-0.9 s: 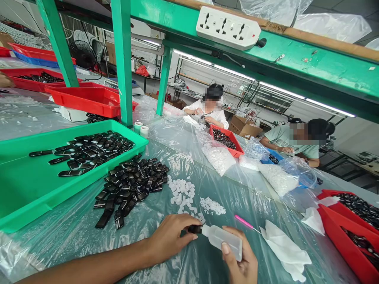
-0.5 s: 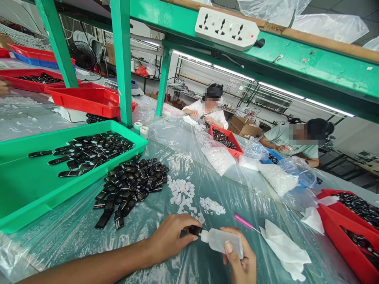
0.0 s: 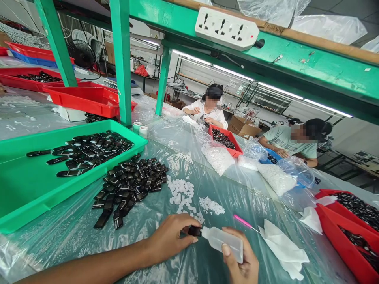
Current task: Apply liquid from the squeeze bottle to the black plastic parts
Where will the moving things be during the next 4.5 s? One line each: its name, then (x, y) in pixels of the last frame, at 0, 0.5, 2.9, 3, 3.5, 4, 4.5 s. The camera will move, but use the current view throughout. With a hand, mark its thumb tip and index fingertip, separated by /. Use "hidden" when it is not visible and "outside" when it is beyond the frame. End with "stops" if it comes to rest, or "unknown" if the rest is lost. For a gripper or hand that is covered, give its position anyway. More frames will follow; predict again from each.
translucent squeeze bottle: (224, 242) (224, 246) (223, 251) (223, 248) (225, 244) (222, 252) (230, 238)
left hand: (199, 239)/(204, 233) (199, 240)/(203, 234) (196, 238)/(200, 237) (194, 239)/(199, 237) (195, 236)/(199, 235) (194, 237)/(196, 237) (197, 237)/(199, 232)
right hand: (224, 241)/(224, 233) (221, 244)/(223, 237) (218, 249)/(222, 242) (222, 243)/(222, 240) (226, 238)/(224, 234) (217, 250)/(220, 241) (235, 230)/(227, 227)

